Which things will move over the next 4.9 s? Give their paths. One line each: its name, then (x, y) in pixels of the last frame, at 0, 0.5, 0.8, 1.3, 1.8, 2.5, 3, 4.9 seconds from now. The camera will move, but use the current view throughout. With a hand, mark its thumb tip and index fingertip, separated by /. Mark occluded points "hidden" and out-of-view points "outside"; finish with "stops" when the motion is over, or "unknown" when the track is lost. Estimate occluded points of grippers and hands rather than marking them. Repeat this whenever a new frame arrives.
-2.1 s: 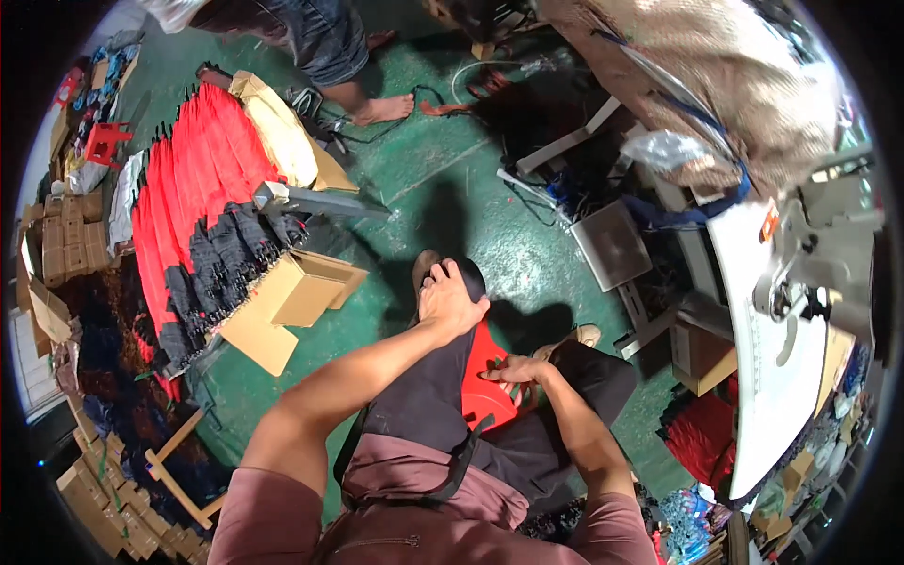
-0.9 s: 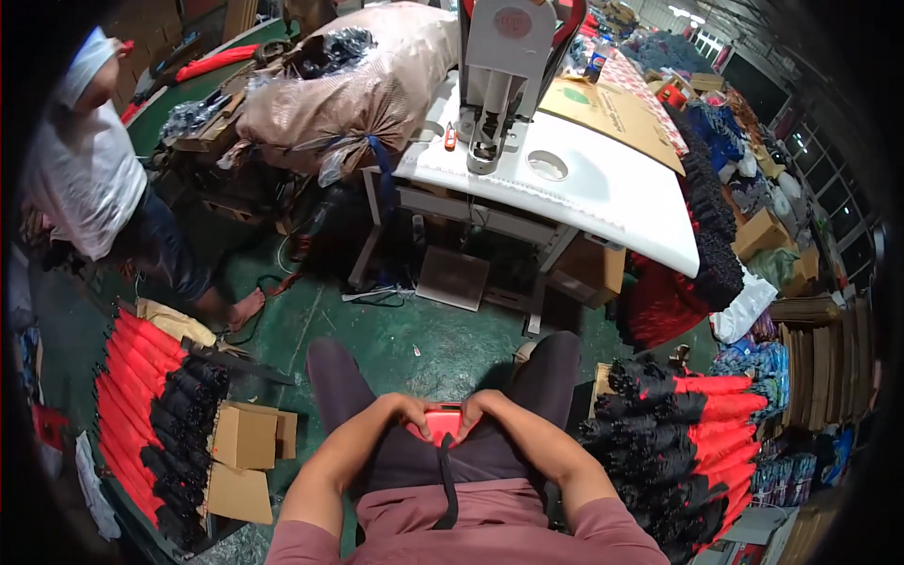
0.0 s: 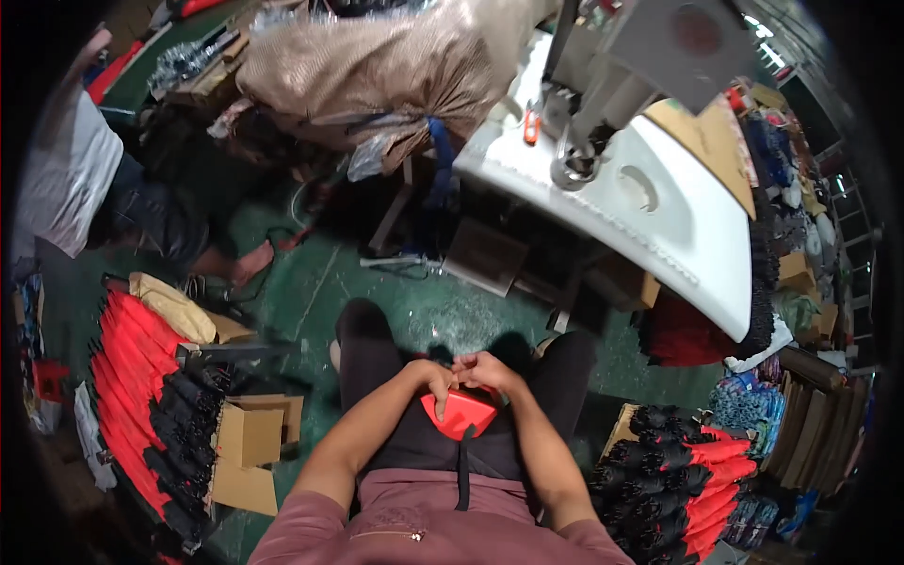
left hand: (429, 419)/(448, 402) (452, 409)/(461, 382) (452, 401)/(458, 384) (450, 387)/(450, 375) (449, 379)/(453, 361) (378, 362)/(369, 369) (428, 399)/(415, 399) (465, 367)/(467, 368)
right hand: (452, 371)/(451, 368) (463, 384)/(465, 378) (455, 390)/(462, 380) (437, 382)/(444, 375) (437, 380)/(439, 356) (420, 365)/(418, 346) (422, 366)/(418, 348) (675, 283)/(676, 268)

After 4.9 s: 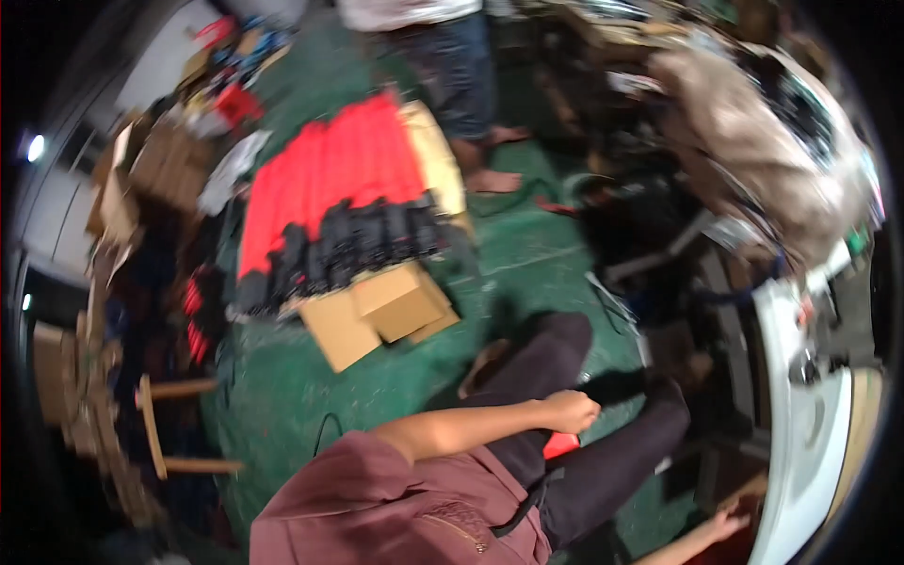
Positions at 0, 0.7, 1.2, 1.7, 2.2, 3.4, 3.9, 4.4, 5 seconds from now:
left hand: (597, 423)/(595, 424) (587, 416)/(584, 415) (576, 416)/(575, 416) (575, 410)/(579, 410) (578, 418)/(576, 417) (574, 410)/(573, 407) stops
right hand: (754, 505)/(764, 495) (762, 478)/(764, 477) (756, 490)/(755, 485) (749, 492)/(737, 485) (626, 427)/(663, 417) (740, 494)/(757, 516) (740, 479)/(757, 495) (743, 486)/(757, 492) (771, 529)/(782, 534)

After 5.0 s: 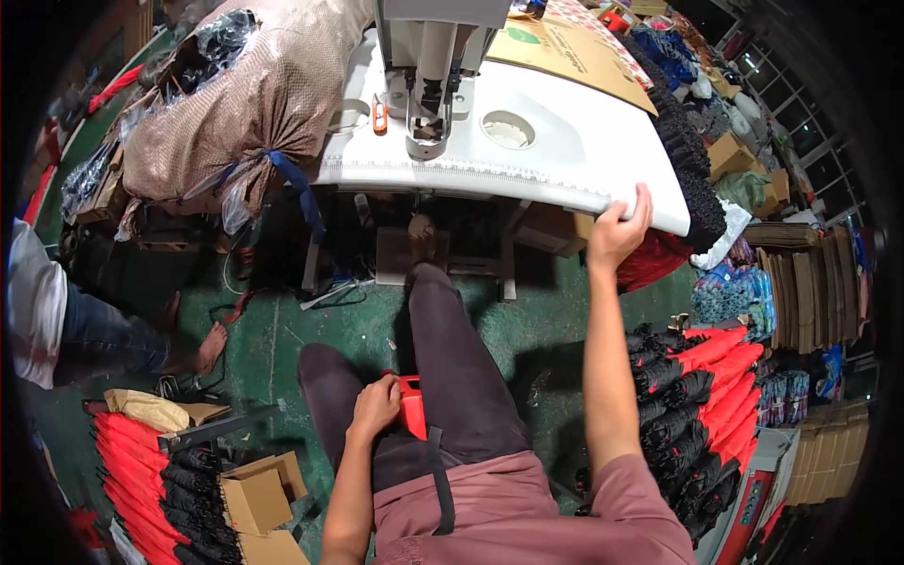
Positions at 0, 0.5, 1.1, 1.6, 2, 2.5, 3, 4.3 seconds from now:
right hand: (627, 201)/(642, 187) (481, 199)/(499, 165) (546, 138)/(558, 128) (485, 140)/(491, 146) (505, 132)/(496, 130) (460, 119)/(445, 115) (443, 147)/(436, 157) (469, 130)/(492, 81)

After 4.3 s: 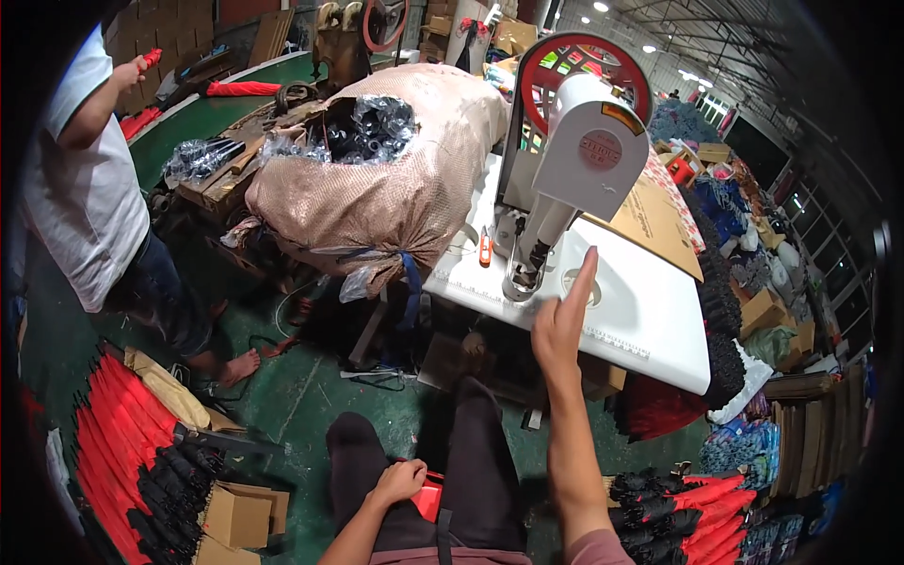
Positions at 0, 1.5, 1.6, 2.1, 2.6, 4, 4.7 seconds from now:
pair of red folded umbrellas: hidden hidden hidden (707, 495) (698, 493) (708, 487) (713, 421)
left hand: (423, 471)/(424, 469) (410, 461)/(411, 462) (413, 461)/(413, 462) (413, 463)/(417, 462) (418, 463)/(420, 463) (424, 459)/(428, 459) (462, 466)/(470, 461)
right hand: (555, 290)/(583, 254) (621, 492)/(626, 482) (669, 482)/(674, 476) (687, 487)/(706, 494) (682, 490)/(704, 496) (710, 468)/(705, 474) (603, 488)/(694, 463)

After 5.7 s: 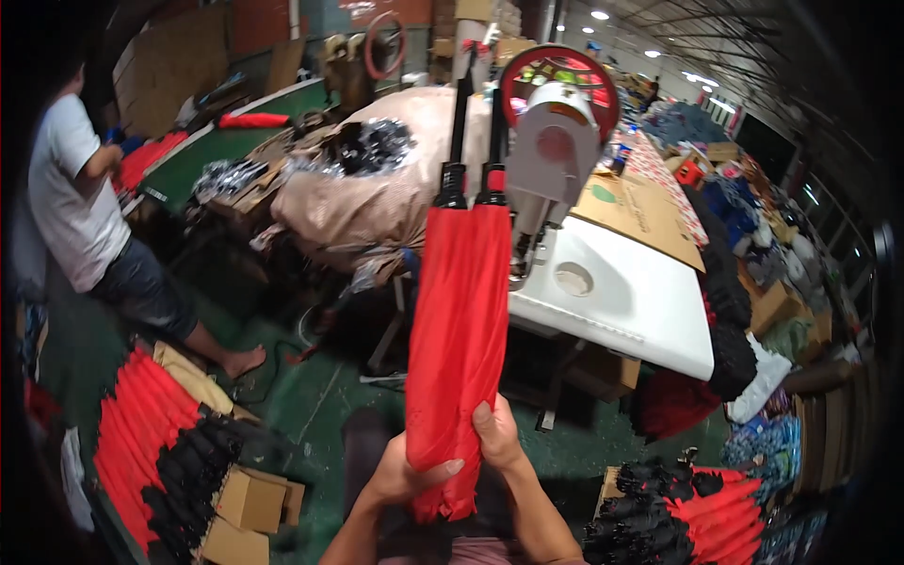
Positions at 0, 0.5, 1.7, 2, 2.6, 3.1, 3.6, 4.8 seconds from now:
pair of red folded umbrellas: (456, 346) (463, 334) (485, 343) (480, 346) (451, 341) (396, 316) (391, 337) (362, 338)
left hand: (459, 463)/(452, 426) (455, 467)/(449, 421) (470, 470)/(460, 415) (469, 470)/(464, 420) (451, 467)/(450, 426) (416, 450)/(411, 413) (426, 475)/(409, 426) (427, 481)/(387, 430)
right hand: (473, 409)/(451, 376) (472, 411)/(464, 378) (491, 401)/(466, 377) (480, 396)/(451, 376) (415, 431)/(418, 388) (371, 410)/(376, 369) (383, 412)/(390, 361) (394, 438)/(383, 364)

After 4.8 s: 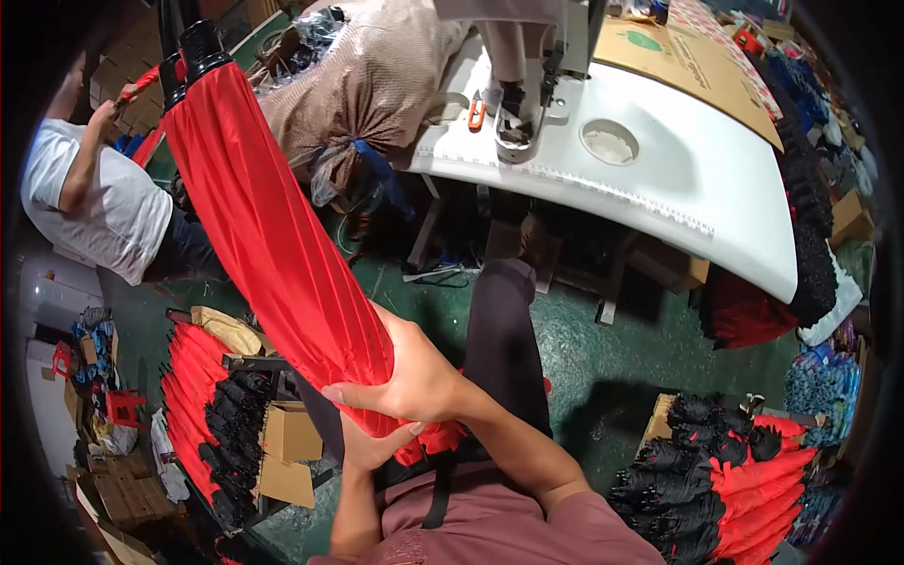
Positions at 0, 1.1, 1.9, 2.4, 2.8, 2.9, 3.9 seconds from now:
pair of red folded umbrellas: (297, 275) (364, 240) (385, 337) (412, 324) (407, 314) (407, 313) (402, 325)
left hand: (418, 424)/(374, 364) (395, 406)/(384, 333) (327, 503)/(342, 430) (353, 481)/(370, 408) unknown
right hand: (329, 399)/(325, 303) (329, 314)/(338, 288) (362, 317)/(360, 305) (412, 272)/(416, 265) (417, 256)/(415, 252) (417, 255)/(415, 252) (416, 276)/(415, 267)

